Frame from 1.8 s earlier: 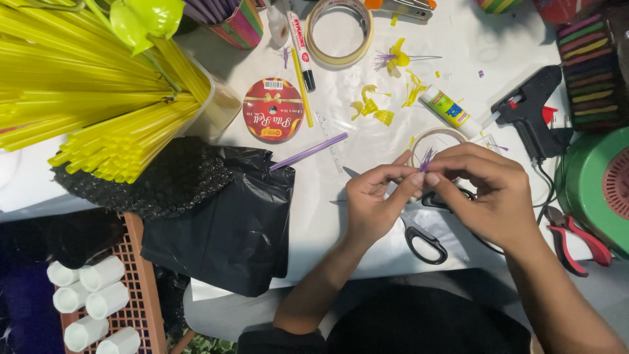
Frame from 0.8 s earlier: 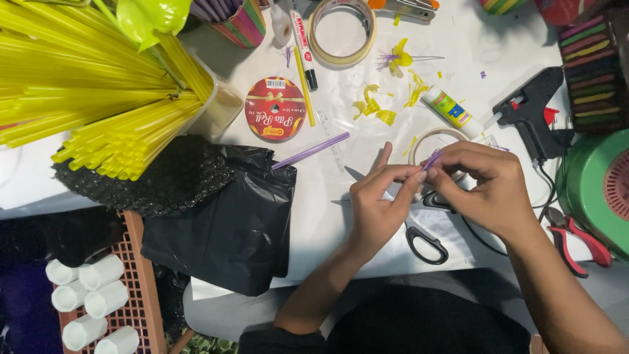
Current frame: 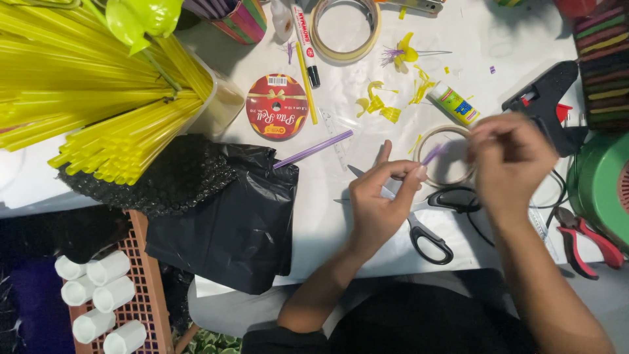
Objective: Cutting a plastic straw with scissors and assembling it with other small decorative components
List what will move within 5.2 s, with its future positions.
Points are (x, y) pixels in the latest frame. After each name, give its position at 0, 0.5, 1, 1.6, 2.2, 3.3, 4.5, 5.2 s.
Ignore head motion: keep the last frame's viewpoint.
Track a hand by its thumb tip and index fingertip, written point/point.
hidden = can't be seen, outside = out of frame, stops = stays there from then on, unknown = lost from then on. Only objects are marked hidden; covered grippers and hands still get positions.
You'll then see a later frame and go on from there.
fringed purple straw piece: (431, 155) (427, 159) (424, 159) (426, 157) (428, 159) (438, 168) (469, 163) (468, 163)
left hand: (421, 170)/(420, 173) (420, 172)/(424, 172) (416, 169)/(417, 176) (414, 168)/(416, 173) (413, 167)/(414, 175) (427, 174)/(427, 168) (450, 171)/(456, 165) (453, 173)/(455, 172)
right hand: (479, 135)/(472, 139) (427, 167)/(430, 164) (435, 158)/(435, 159) (437, 160)/(442, 153) (448, 163)/(453, 159) (437, 178)/(439, 175) (461, 169)/(467, 163) (472, 173)/(457, 171)

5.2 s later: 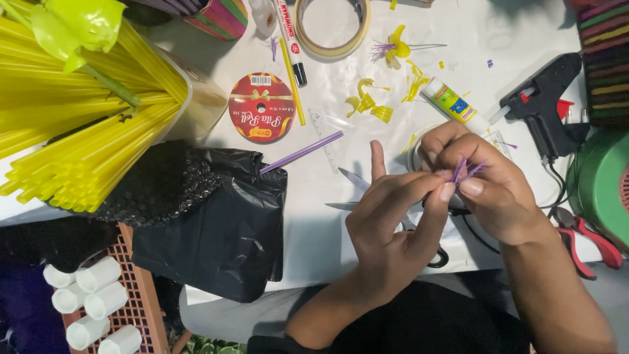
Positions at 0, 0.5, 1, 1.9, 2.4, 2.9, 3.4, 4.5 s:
fringed purple straw piece: (461, 173) (462, 172) (458, 166) (453, 164) (427, 170) (441, 180) (446, 196) (461, 219)
left hand: (445, 184)/(446, 183) (441, 186)/(447, 180) (440, 180)/(438, 162) (429, 184)/(435, 182) (417, 183)/(422, 190) (431, 195)/(431, 195) (439, 212)/(437, 212) (442, 225)/(441, 221)
right hand: (465, 184)/(450, 179) (453, 175)/(450, 168) (449, 163)/(452, 157) (446, 160)/(453, 158) (460, 156)/(463, 160) (441, 182)/(445, 180) (468, 211)/(474, 176) (456, 231)/(485, 210)

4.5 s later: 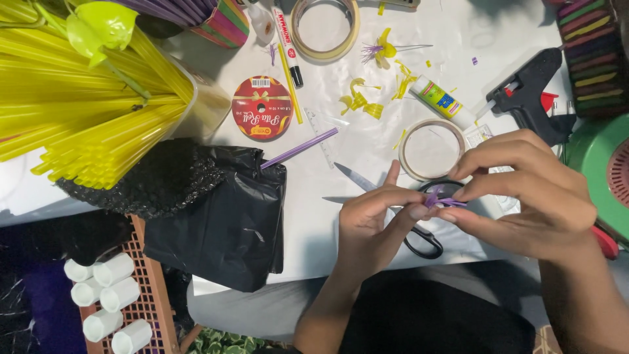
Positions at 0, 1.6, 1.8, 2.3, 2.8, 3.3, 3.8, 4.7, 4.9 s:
fringed purple straw piece: (439, 201) (414, 177) (407, 170) (410, 175) (410, 177) (410, 178) (411, 176) stops
clear plastic ruler with printed table: (505, 195) hidden (453, 161) (464, 177) (455, 181) (448, 176) (448, 174) (422, 166) (423, 166)
left hand: (422, 207)/(424, 205) (407, 185)/(405, 173) (398, 183)/(398, 173) (401, 181)/(400, 175) (402, 182)/(402, 174) (402, 183)/(401, 173) (401, 181)/(400, 171) (400, 177)/(397, 167) (401, 176)/(396, 167)
right hand: (434, 211)/(458, 189) (573, 162)/(560, 123) (448, 177)/(460, 132) (452, 183)/(482, 158) (459, 187)/(474, 174) (455, 184)/(468, 167) (454, 185)/(466, 165) (425, 173)/(431, 148) (423, 173)/(430, 147)

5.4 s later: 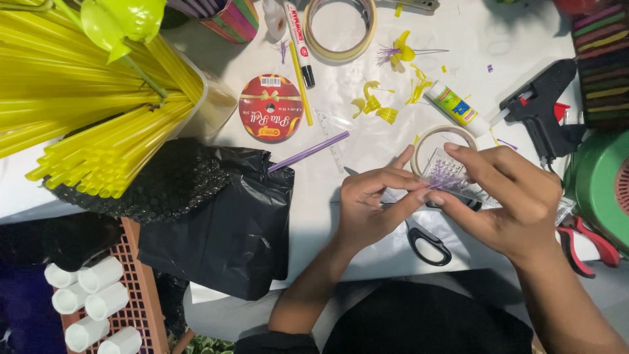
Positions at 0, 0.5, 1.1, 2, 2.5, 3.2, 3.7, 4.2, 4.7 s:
fringed purple straw piece: (439, 180) (439, 182) (440, 218) (442, 212) (444, 215) (428, 204) (429, 200) (430, 217) (439, 208)
clear plastic ruler with printed table: (464, 180) (462, 180) (455, 210) (456, 207) (456, 209) (458, 192) (450, 186) (466, 185) (493, 202)
left hand: (427, 193)/(421, 188) (426, 194)/(423, 187) (429, 229)/(435, 213) (433, 228)/(434, 209) (433, 225)/(442, 207) (430, 208)/(429, 201) (423, 208)/(423, 202) (427, 217)/(431, 215) (433, 207)/(437, 202)
right hand: (429, 190)/(451, 149) (432, 183)/(453, 147) (443, 228)/(447, 186) (443, 222)/(444, 179) (440, 223)/(445, 182) (437, 209)/(453, 167) (432, 206)/(443, 158) (459, 221)/(458, 156) (440, 205)/(440, 195)

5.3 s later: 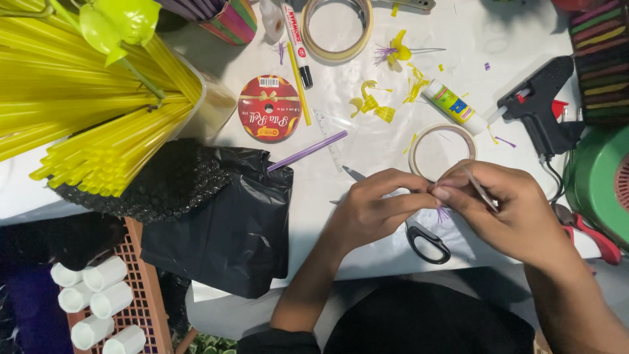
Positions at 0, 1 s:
clear plastic ruler with printed table: (482, 191) (490, 181)

